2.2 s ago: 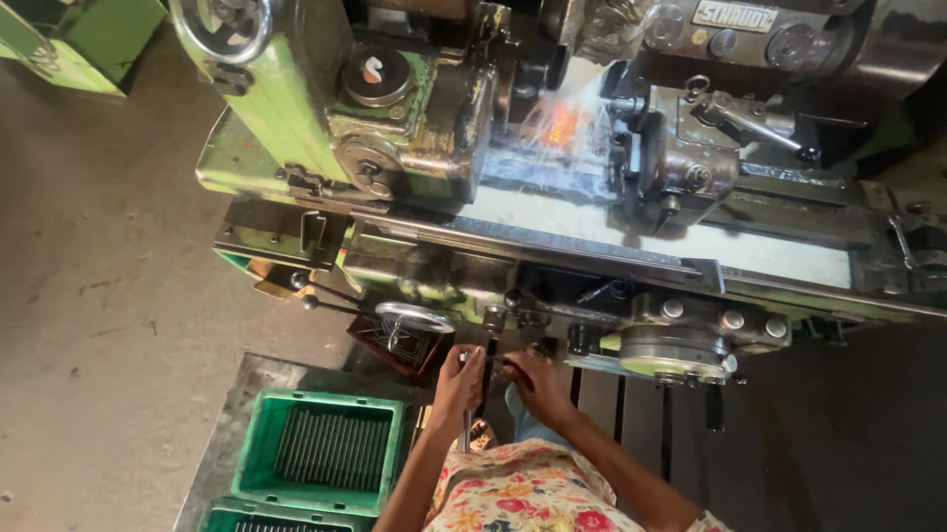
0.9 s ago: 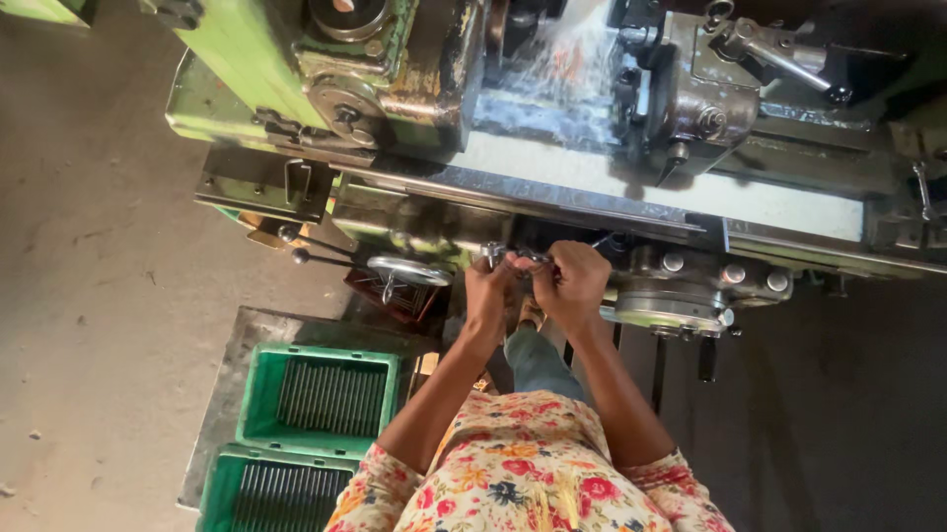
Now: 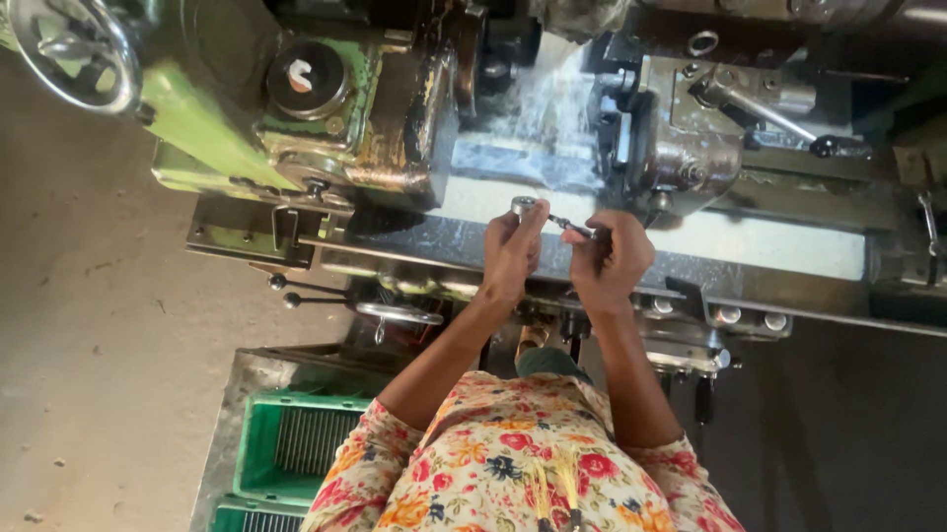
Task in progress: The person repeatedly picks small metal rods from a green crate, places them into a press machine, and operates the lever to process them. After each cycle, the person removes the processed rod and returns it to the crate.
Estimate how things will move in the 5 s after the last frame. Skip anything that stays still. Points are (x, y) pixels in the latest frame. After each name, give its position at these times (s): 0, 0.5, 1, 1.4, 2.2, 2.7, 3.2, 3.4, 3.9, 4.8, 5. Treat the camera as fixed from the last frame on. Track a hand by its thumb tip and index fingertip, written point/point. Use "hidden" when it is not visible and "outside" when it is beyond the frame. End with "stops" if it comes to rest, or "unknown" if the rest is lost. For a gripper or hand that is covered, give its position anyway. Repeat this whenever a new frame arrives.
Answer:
steel rod: (522, 231) (543, 252) (542, 172) (560, 135) (562, 116) (562, 101) (554, 104) (553, 106) (563, 96) (552, 87) (552, 87)
steel rod: hidden hidden (561, 75) (561, 75) (564, 96) (566, 109) (554, 110) (552, 111) (561, 103) (551, 90) (549, 92)
steel clamp collar with screw: (524, 207) (566, 192) (522, 131) (527, 112) (530, 101) (531, 94) (522, 96) (522, 94) (530, 87) (511, 87) (511, 86)
steel clamp collar with screw: hidden hidden (512, 76) (512, 76) (517, 103) (519, 119) (508, 118) (508, 118) (516, 111) (504, 108) (503, 109)
dark hex key: (582, 231) (652, 221) hidden hidden hidden hidden hidden hidden hidden hidden hidden
chrome lever with black knob: (769, 117) (769, 117) (767, 119) (761, 126) (744, 141) (761, 127) (760, 124) (762, 124) (765, 122) (764, 126) (764, 132)
left hand: (540, 205)/(536, 233) (576, 191)/(556, 224) (536, 132)/(544, 135) (554, 90)/(548, 95) (545, 60)/(548, 68) (538, 81)/(534, 80) (530, 84)/(523, 80) (529, 84)/(521, 81) (534, 76)/(528, 77) (519, 75)/(522, 75) (520, 76)/(522, 77)
right hand: (568, 220)/(592, 223) (650, 212)/(651, 213) (815, 119)/(843, 140) (792, 164)/(819, 158) (765, 187)/(786, 189) (801, 155)/(812, 149) (800, 156)/(807, 147) (803, 155)/(810, 143) (804, 153)/(810, 145) (809, 156)/(815, 147) (800, 165)/(812, 165)

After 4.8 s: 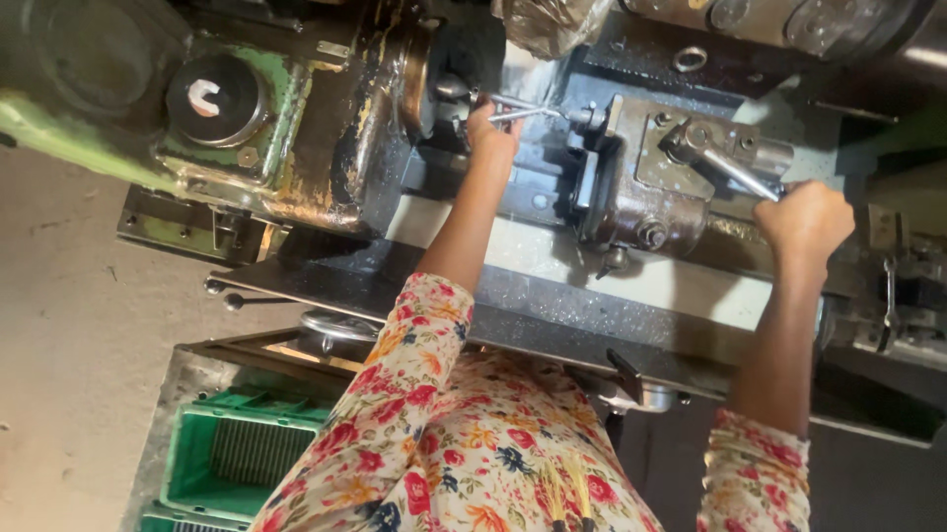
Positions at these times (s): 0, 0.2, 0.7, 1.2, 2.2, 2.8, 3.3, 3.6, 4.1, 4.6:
steel rod: (513, 114) (511, 116) (511, 114) (480, 177) (431, 421) (377, 436) (326, 529) outside outside (336, 512)
steel clamp collar with screw: (463, 126) (461, 126) (460, 124) (462, 126) (414, 348) (375, 367) (352, 475) (333, 483) outside (351, 460)
dark metal snap gauge: hidden hidden hidden hidden (515, 399) (475, 436) (434, 480) (447, 483) (443, 503) (438, 474)
left hand: (485, 85)/(489, 84) (486, 87)/(488, 87) (485, 84)/(486, 83) (483, 133)/(481, 131) (476, 387)/(489, 335) (418, 344)/(451, 341) (405, 408)/(445, 415) (378, 410)/(434, 407) (406, 472)/(465, 450) (390, 434)/(421, 438)
right hand: (778, 209)/(786, 200) (768, 217)/(780, 218) (763, 219)/(775, 213) (646, 372)/(649, 367) (520, 409)/(521, 393) (488, 423)/(473, 412) (432, 459)/(442, 459) (461, 477)/(470, 465) (422, 482)/(445, 487) (452, 460)/(450, 456)

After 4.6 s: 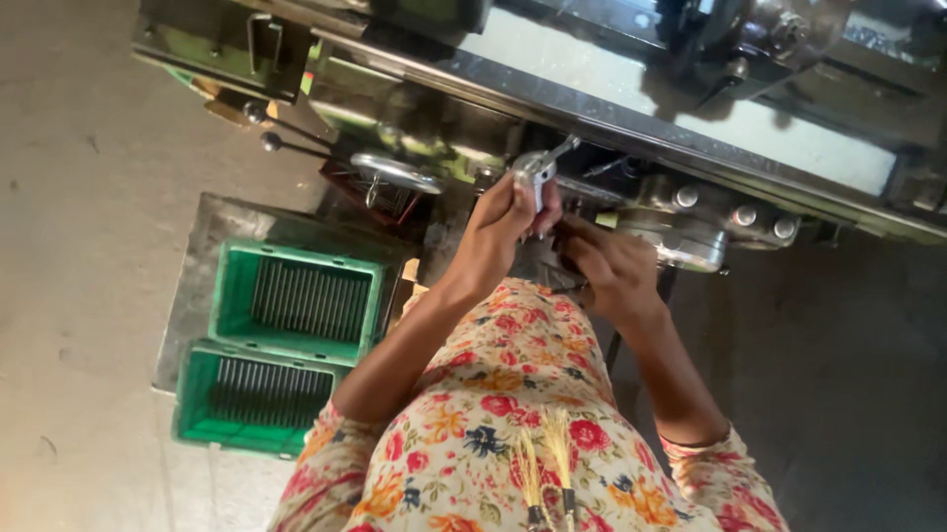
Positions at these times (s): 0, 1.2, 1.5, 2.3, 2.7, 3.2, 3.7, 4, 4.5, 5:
steel rod: (536, 199) (358, 256) (442, 221) (453, 241) (474, 280) hidden hidden hidden hidden hidden
steel rod: hidden hidden hidden hidden hidden hidden hidden hidden (296, 372) (518, 223)
steel clamp collar with screw: (534, 167) (355, 242) (439, 207) (449, 232) (478, 237) (656, 292) (624, 290) (610, 282) (587, 288) (531, 203)
dark hex key: hidden hidden hidden (487, 220) (495, 225) (726, 332) (696, 314) hidden hidden hidden
left hand: (536, 185)/(555, 204) (384, 226)/(382, 240) (465, 192)/(462, 212) (466, 213)/(466, 217) (460, 232)/(480, 261) unknown
right hand: (561, 251)/(567, 239) (677, 179)/(679, 186) (513, 213)/(505, 220) (478, 217)/(486, 237) (488, 221)/(493, 215) (672, 294)/(675, 291) (638, 289)/(643, 288) (627, 280)/(629, 279) (596, 283)/(603, 283) (545, 207)/(548, 207)

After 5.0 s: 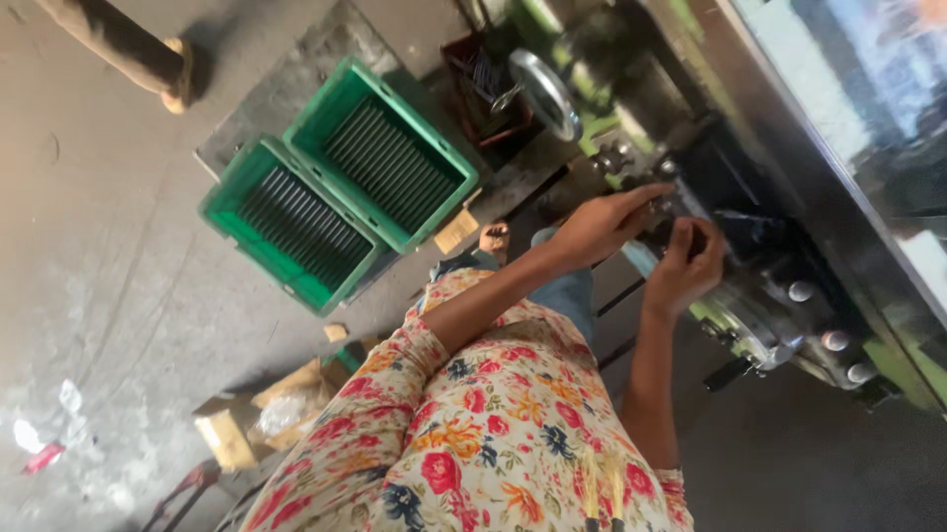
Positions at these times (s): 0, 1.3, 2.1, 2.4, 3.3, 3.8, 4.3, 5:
steel rod: (639, 219) (577, 248) (687, 214) (797, 187) (883, 162) (880, 162) (811, 146) (912, 62)
steel clamp collar with screw: (666, 208) (613, 213) (707, 195) (834, 158) (925, 137) (916, 144) (889, 86) outside
dark hex key: hidden (636, 236) (742, 234) (885, 221) outside outside outside hidden
left hand: (643, 220)/(660, 193) (630, 217)/(626, 217) (735, 221)/(708, 239) (866, 185)/(822, 209) outside/(884, 185) (941, 170)/(900, 192) (907, 101)/(844, 123) outside
right hand: (678, 221)/(679, 222) (640, 248)/(648, 238) (728, 242)/(745, 240) (880, 197)/(884, 224) outside/(945, 207) outside outside outside

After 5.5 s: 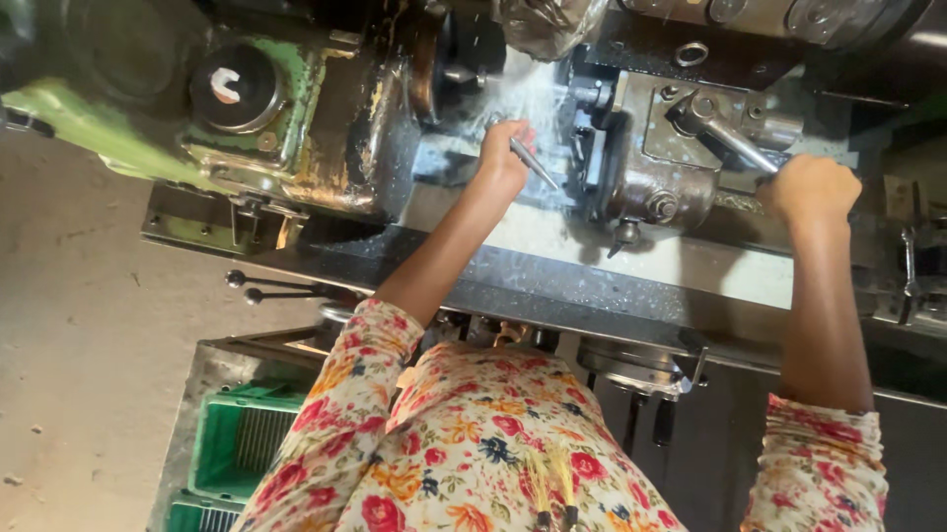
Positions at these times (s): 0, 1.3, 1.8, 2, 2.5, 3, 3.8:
steel rod: hidden (540, 94) (537, 129) (528, 116) (522, 118) (515, 107) (526, 101)
steel rod: (531, 161) (544, 106) (546, 119) (538, 108) (531, 109) (524, 99) (537, 86)
steel clamp collar with screw: hidden (482, 86) (491, 127) (482, 125) (475, 124) (468, 115) (479, 116)
steel clamp collar with screw: (499, 124) hidden (509, 104) (506, 91) (497, 91) (489, 83) (492, 81)
chrome lever with black knob: (741, 146) (724, 158) (746, 150) (748, 144) (748, 143) (755, 147) (767, 148)
left hand: (524, 113)/(521, 110) (525, 59)/(527, 69) (517, 81)/(517, 74) (508, 71)/(508, 71) (500, 75)/(498, 76) (494, 65)/(495, 69) (497, 65)/(499, 67)
right hand: (766, 189)/(792, 182) (761, 201)/(774, 202) (776, 186)/(800, 185) (784, 175)/(807, 176) (784, 181)/(808, 179) (791, 181)/(810, 178) (805, 185)/(820, 178)

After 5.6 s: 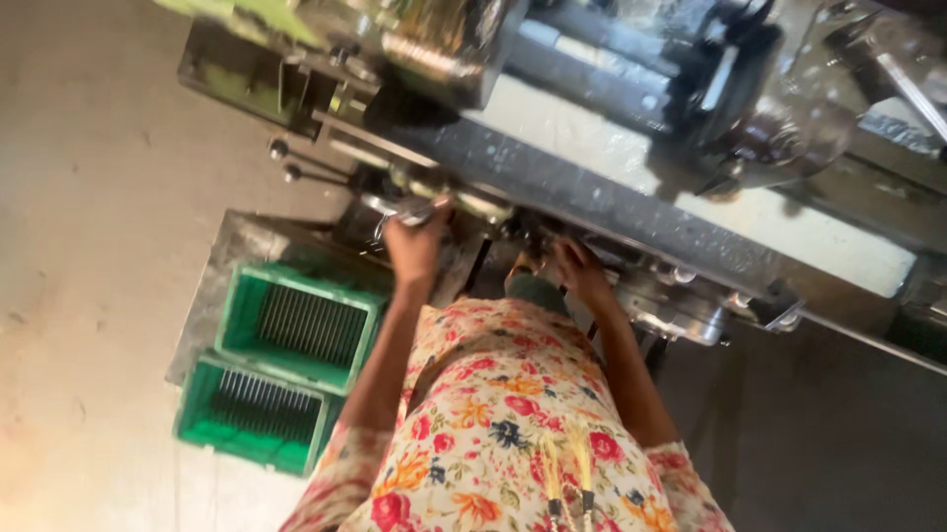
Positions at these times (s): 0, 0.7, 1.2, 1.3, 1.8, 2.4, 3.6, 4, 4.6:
steel rod: (413, 222) (456, 281) (425, 278) (420, 278) (400, 284) (426, 299) hidden hidden hidden
steel clamp collar with screw: (413, 214) (465, 289) (454, 315) (452, 313) (434, 299) (416, 290) (629, 373) (588, 361) (578, 360)
dark hex key: hidden (528, 299) (505, 343) (502, 349) (477, 328) (447, 303) (690, 432) hidden hidden
left hand: (444, 201)/(437, 205) (492, 279)/(470, 282) (474, 307)/(455, 309) (470, 304)/(450, 306) (444, 288)/(439, 288) (433, 277)/(441, 287) unknown
right hand: (565, 243)/(560, 240) (527, 270)/(515, 287) (490, 293)/(494, 319) (489, 296)/(490, 319) (469, 299)/(471, 319) (447, 306)/(450, 299) (645, 374)/(650, 374) (604, 361)/(613, 360) (593, 359)/(600, 358)

